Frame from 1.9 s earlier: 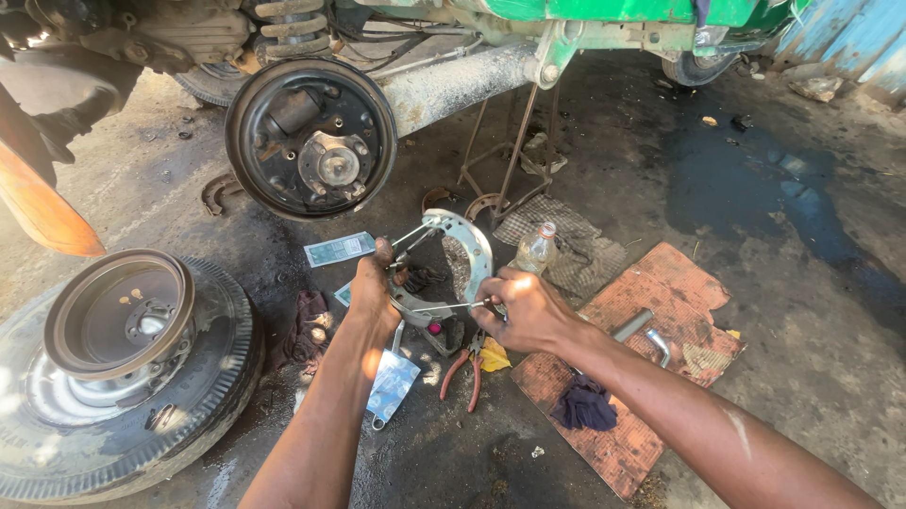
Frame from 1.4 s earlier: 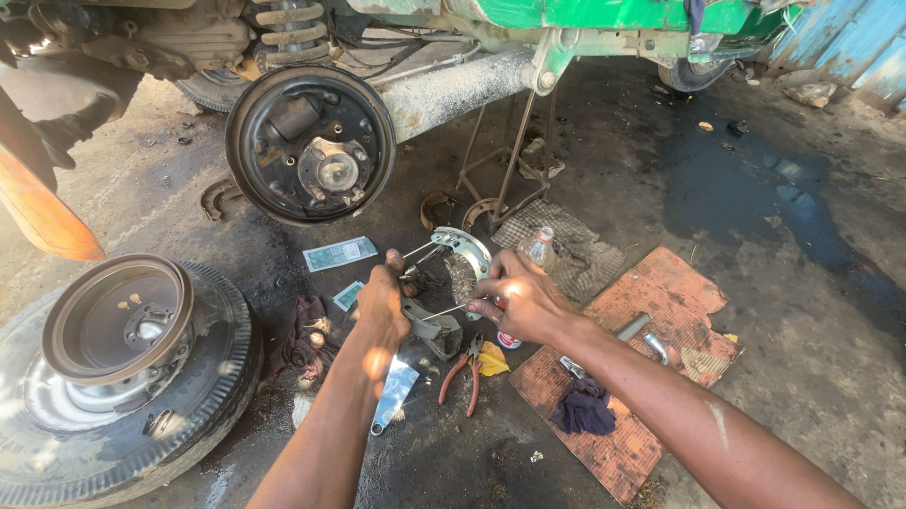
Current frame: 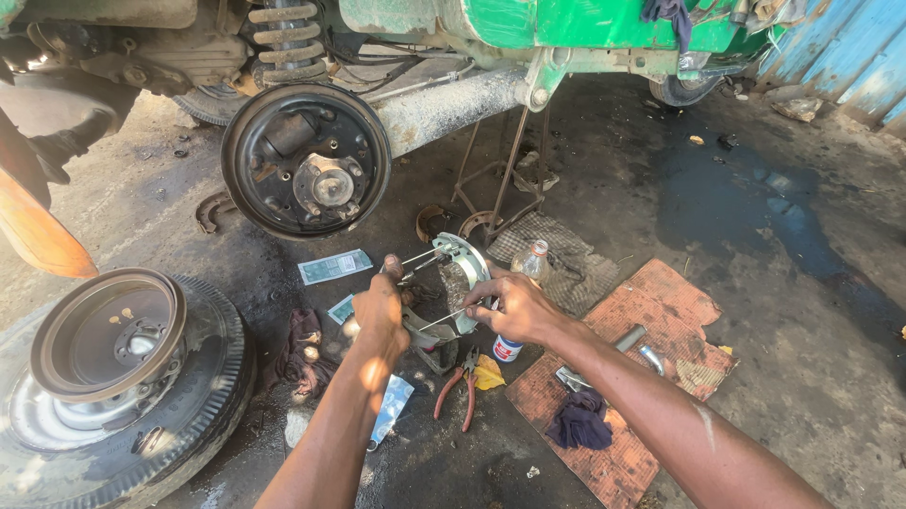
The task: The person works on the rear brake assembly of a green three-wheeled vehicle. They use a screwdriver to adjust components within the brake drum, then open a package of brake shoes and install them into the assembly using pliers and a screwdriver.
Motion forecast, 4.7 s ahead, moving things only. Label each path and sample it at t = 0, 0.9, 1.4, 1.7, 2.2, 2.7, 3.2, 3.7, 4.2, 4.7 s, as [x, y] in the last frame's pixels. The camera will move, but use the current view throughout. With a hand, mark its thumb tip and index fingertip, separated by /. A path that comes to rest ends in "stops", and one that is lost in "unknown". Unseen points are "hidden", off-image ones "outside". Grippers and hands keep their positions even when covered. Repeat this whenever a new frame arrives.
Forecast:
pair of curved brake shoes joined by springs: [440, 290] [441, 290] [439, 286] [442, 285] [445, 283] [444, 284] [441, 323] [427, 333] [428, 330] [439, 324]
left hand: [394, 266]/[399, 283] [396, 261]/[394, 288] [389, 257]/[404, 279] [392, 257]/[405, 278] [394, 249]/[409, 275] [399, 247]/[405, 270] [419, 302]/[414, 313] [395, 321]/[381, 322] [397, 318]/[373, 302] [399, 315]/[395, 311]
right hand: [472, 317]/[469, 306] [472, 306]/[471, 300] [467, 312]/[470, 302] [466, 310]/[464, 294] [470, 307]/[497, 238] [478, 298]/[474, 264] [478, 305]/[466, 295] [449, 327]/[446, 300] [443, 329]/[442, 295] [456, 314]/[456, 289]

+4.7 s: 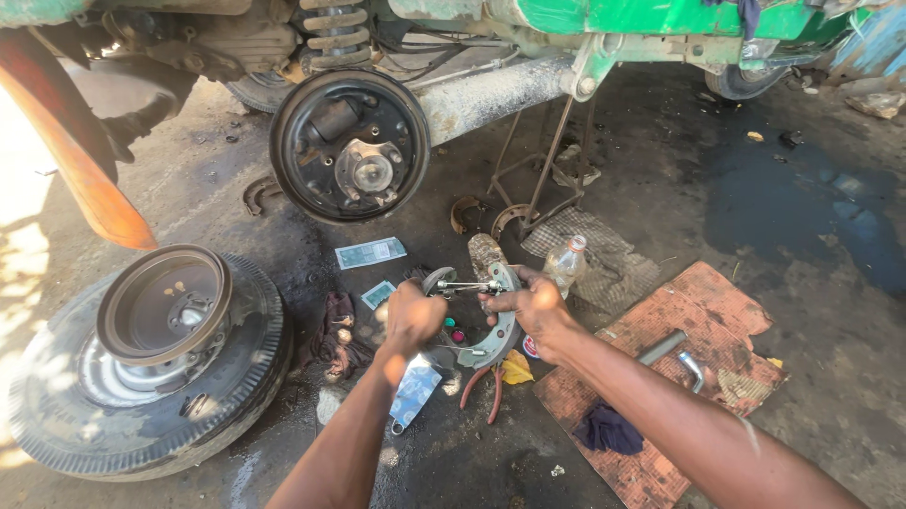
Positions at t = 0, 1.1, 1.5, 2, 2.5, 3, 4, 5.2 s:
pair of curved brake shoes joined by springs: [470, 314] [469, 314] [464, 301] [439, 268] [397, 175] [371, 163] [362, 166] [358, 160]
left hand: [431, 302]/[427, 299] [457, 299]/[445, 310] [457, 282]/[442, 286] [426, 268]/[412, 258] [368, 169]/[329, 173] [361, 147]/[317, 144] [334, 163]/[290, 155] [335, 171]/[295, 167]
right hand: [488, 305]/[489, 280] [491, 291]/[496, 277] [494, 258]/[489, 271] [491, 200]/[490, 239] [444, 70]/[445, 129] [432, 93]/[425, 142] [406, 86]/[412, 123] [406, 97]/[406, 120]

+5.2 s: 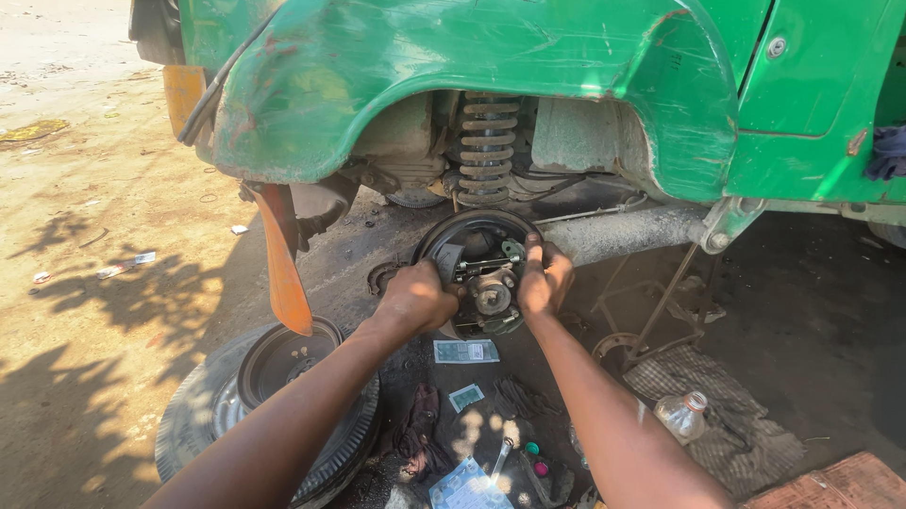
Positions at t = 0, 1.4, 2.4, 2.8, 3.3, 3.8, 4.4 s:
left hand: [461, 294]/[427, 281] [462, 297]/[435, 280] [460, 283]/[436, 285] [463, 282]/[435, 285] [463, 283]/[439, 284] [463, 284]/[439, 286] [465, 272]/[434, 274]
right hand: [534, 236]/[530, 253] [509, 322]/[526, 290] [533, 290]/[529, 270] [530, 284]/[531, 263] [527, 271]/[539, 278] [534, 276]/[528, 273] [538, 295]/[524, 284]

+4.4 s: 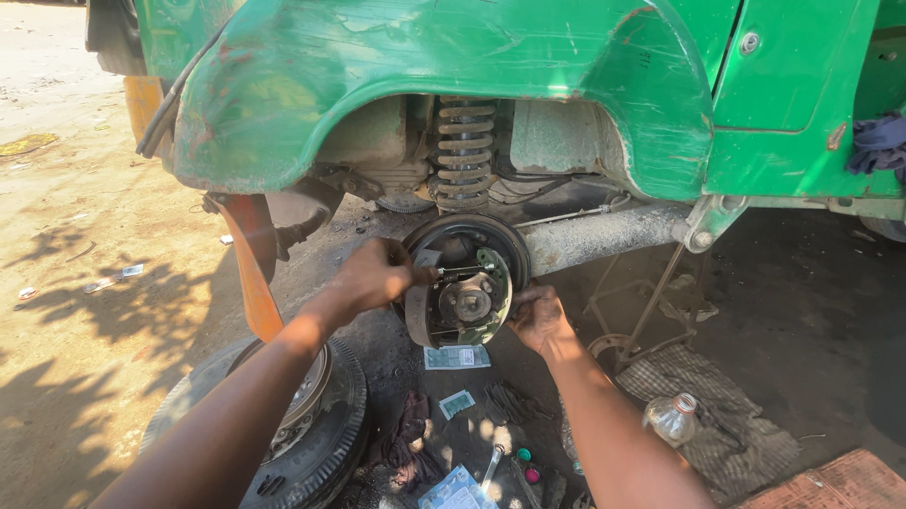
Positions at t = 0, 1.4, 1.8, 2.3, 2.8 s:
pair of curved brake shoes joined by springs: [459, 297] [451, 288] [443, 288] [443, 283] [455, 293]
left hand: [436, 274]/[408, 277] [534, 280]/[534, 269] [545, 281]/[541, 276] [530, 301]/[529, 255] [433, 272]/[400, 269]
right hand: [522, 295]/[509, 283] [527, 269]/[511, 264] [525, 274]/[510, 273] [538, 312]/[537, 317] [501, 270]/[504, 285]

